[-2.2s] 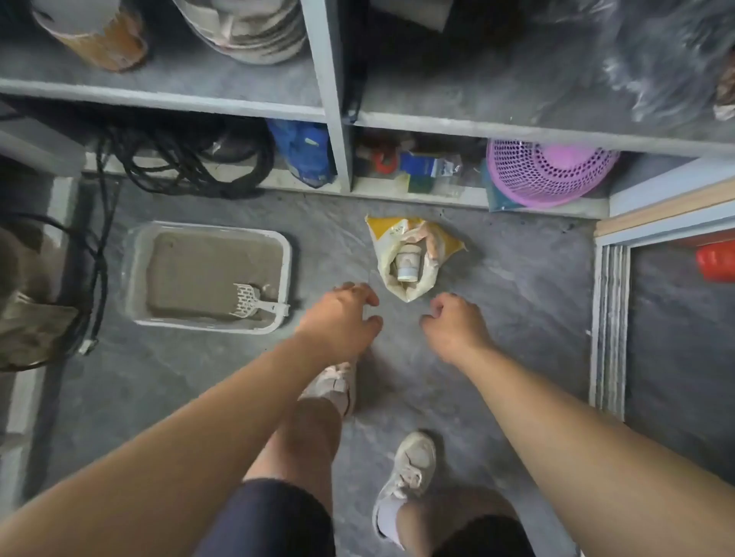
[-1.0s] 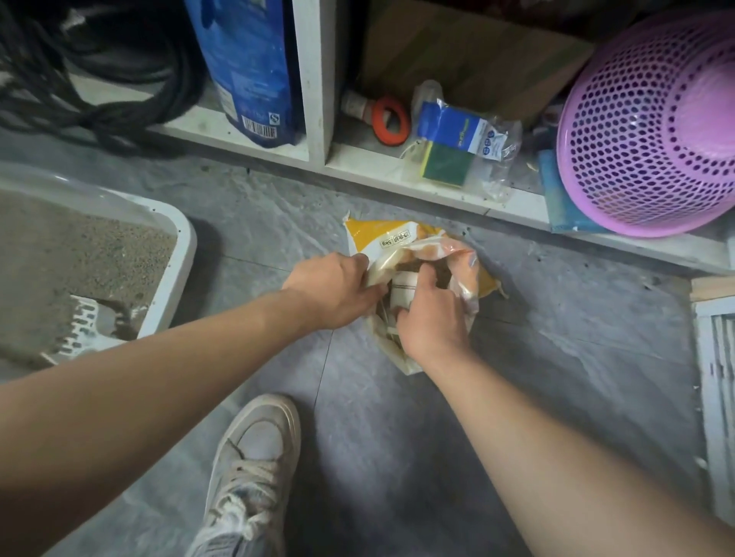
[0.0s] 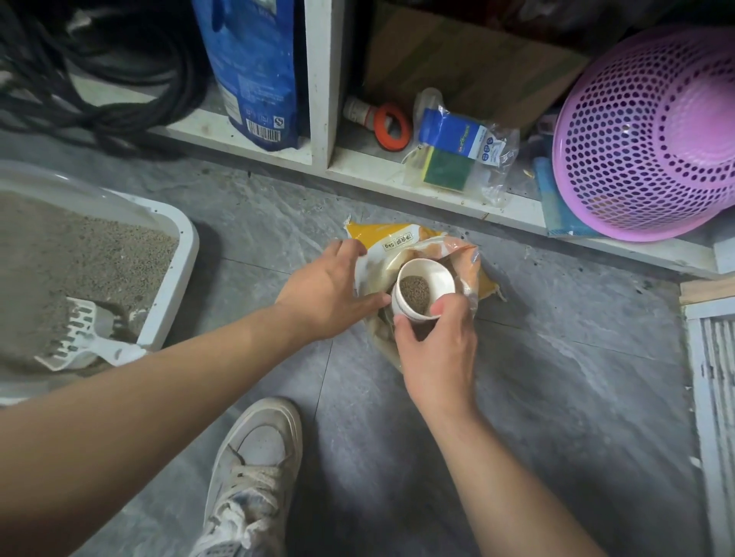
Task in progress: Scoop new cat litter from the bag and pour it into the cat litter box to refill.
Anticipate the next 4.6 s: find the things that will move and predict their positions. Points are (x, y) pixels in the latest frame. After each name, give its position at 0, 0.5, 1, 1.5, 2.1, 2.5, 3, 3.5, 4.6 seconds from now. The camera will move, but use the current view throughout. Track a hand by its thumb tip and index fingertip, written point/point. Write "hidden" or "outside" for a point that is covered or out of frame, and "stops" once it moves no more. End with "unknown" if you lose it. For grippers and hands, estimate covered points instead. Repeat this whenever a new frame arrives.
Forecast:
white paper cup: (423, 291) (402, 258) (232, 276) (157, 290) (96, 272) (91, 278) (106, 306) (96, 314) (126, 308)
white slotted litter scoop: (92, 342) (92, 342) (92, 342) (91, 336) (26, 299) outside outside outside outside
left hand: (389, 296)/(362, 261) (385, 295)/(377, 234) (180, 349)/(170, 307) (135, 382)/(135, 329) outside outside outside outside outside
right hand: (399, 316)/(431, 311) (373, 294)/(433, 237) (205, 324)/(239, 274) (138, 338)/(161, 273) (75, 318)/(89, 252) (80, 324)/(89, 263) (95, 343)/(107, 284) (81, 348)/(95, 291) (112, 338)/(140, 300)

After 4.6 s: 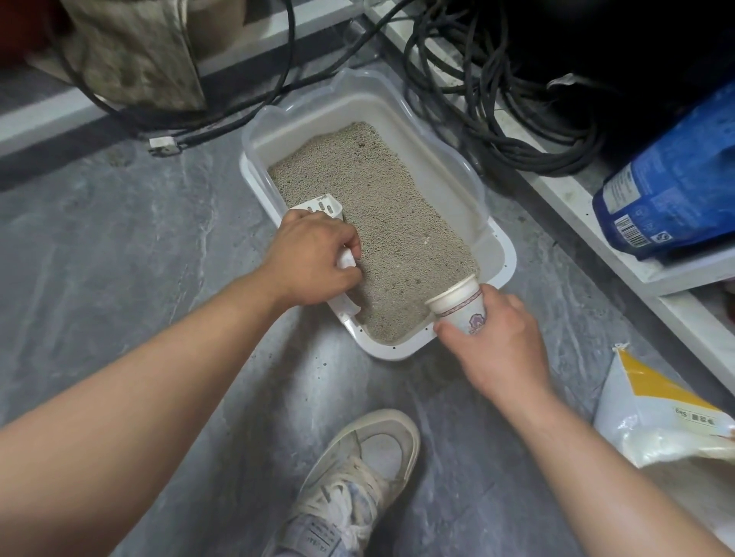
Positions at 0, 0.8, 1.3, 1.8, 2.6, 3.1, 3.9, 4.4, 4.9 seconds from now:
white paper cup: (461, 308) (426, 305) (415, 308) (416, 286) (476, 233) (452, 243) (465, 275) (410, 313) (427, 279)
right hand: (440, 324)/(469, 307) (404, 328)/(432, 292) (400, 332)/(421, 302) (400, 305)/(425, 273) (449, 248)/(484, 234) (430, 257)/(464, 234) (444, 289)/(474, 275) (393, 337)/(417, 293) (404, 301)/(433, 275)

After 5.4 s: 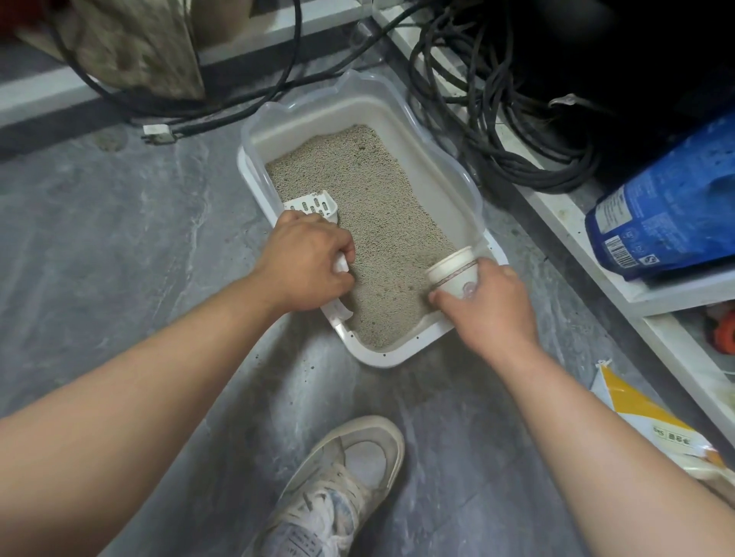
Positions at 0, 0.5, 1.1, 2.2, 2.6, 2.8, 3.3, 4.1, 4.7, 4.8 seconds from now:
white paper cup: (456, 276) (467, 303) (451, 305) (454, 296) (443, 302) (445, 302) (531, 344) (678, 543) (646, 520) (645, 517)
white slotted litter scoop: (323, 225) (324, 225) (325, 225) (325, 225) (325, 226) (324, 225) (317, 217) (319, 247) stops
left hand: (347, 275)/(349, 263) (350, 273)/(351, 262) (352, 273)/(352, 260) (351, 273)/(352, 261) (353, 272)/(353, 260) (352, 272)/(352, 260) (367, 275)/(367, 257) (604, 503)/(641, 485) (605, 512)/(640, 473) (606, 513)/(640, 474)
right hand: (429, 291)/(465, 275) (448, 316)/(479, 300) (426, 323)/(463, 289) (429, 317)/(462, 297) (425, 319)/(459, 289) (425, 319)/(457, 297) (499, 361)/(550, 335) (666, 518)/(697, 555) (633, 537)/(667, 510) (646, 535)/(665, 508)

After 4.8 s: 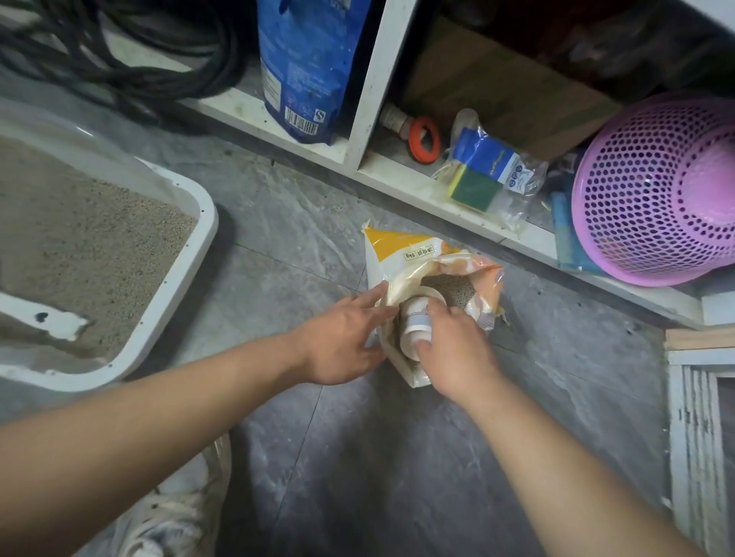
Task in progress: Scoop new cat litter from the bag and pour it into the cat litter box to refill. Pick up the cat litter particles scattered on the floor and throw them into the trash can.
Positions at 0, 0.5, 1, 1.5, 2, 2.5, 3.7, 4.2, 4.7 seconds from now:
white slotted litter scoop: (16, 308) (16, 308) (16, 308) (16, 308) outside outside outside stops
left hand: (384, 346)/(399, 297) (369, 346)/(384, 305) (185, 288)/(193, 251) outside outside outside unknown
right hand: (423, 338)/(431, 307) (412, 332)/(426, 297) (238, 275)/(247, 269) (1, 305)/(35, 305) (21, 313)/(18, 311) (24, 303)/(57, 289) outside outside outside

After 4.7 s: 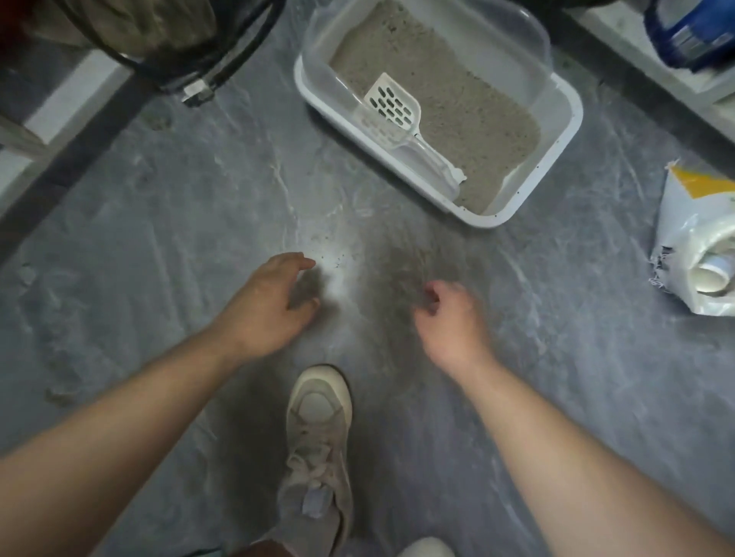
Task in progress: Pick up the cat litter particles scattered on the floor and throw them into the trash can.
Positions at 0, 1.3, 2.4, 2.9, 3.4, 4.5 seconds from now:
left hand: (315, 304)/(308, 267) (321, 301)/(314, 267) (254, 273)/(298, 272) (257, 268)/(298, 270) (259, 272)/(308, 271) (239, 269)/(290, 267)
right hand: (420, 307)/(423, 298) (373, 280)/(365, 278) (368, 278)/(368, 282) (367, 281)/(361, 275) (312, 308)/(310, 305) (360, 323)/(366, 291)

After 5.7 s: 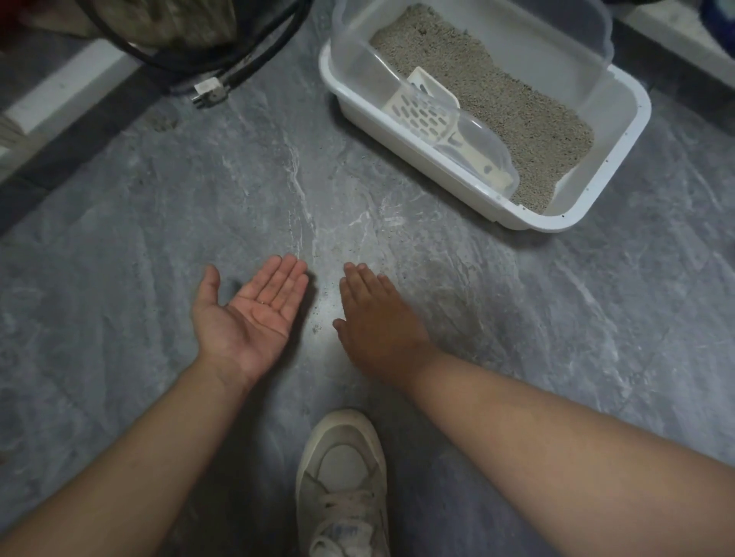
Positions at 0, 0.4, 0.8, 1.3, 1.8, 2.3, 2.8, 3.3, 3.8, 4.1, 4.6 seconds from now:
left hand: (219, 264)/(283, 265) (225, 257)/(288, 262) (259, 266)/(315, 279) (253, 267)/(309, 278) (250, 265)/(306, 275) (259, 266)/(316, 278) (262, 270)/(318, 281) (257, 271)/(313, 282) (269, 274)/(323, 287) (277, 271)/(331, 287) (278, 271)/(330, 286)
right hand: (336, 314)/(344, 271) (411, 260)/(404, 255) (410, 262)/(403, 265) (384, 289)/(360, 251) (384, 310)/(366, 289) (404, 307)/(384, 267) (401, 286)/(399, 282) (407, 279)/(399, 276) (383, 282)/(387, 264) (373, 286)/(381, 286) (387, 291)/(371, 286)

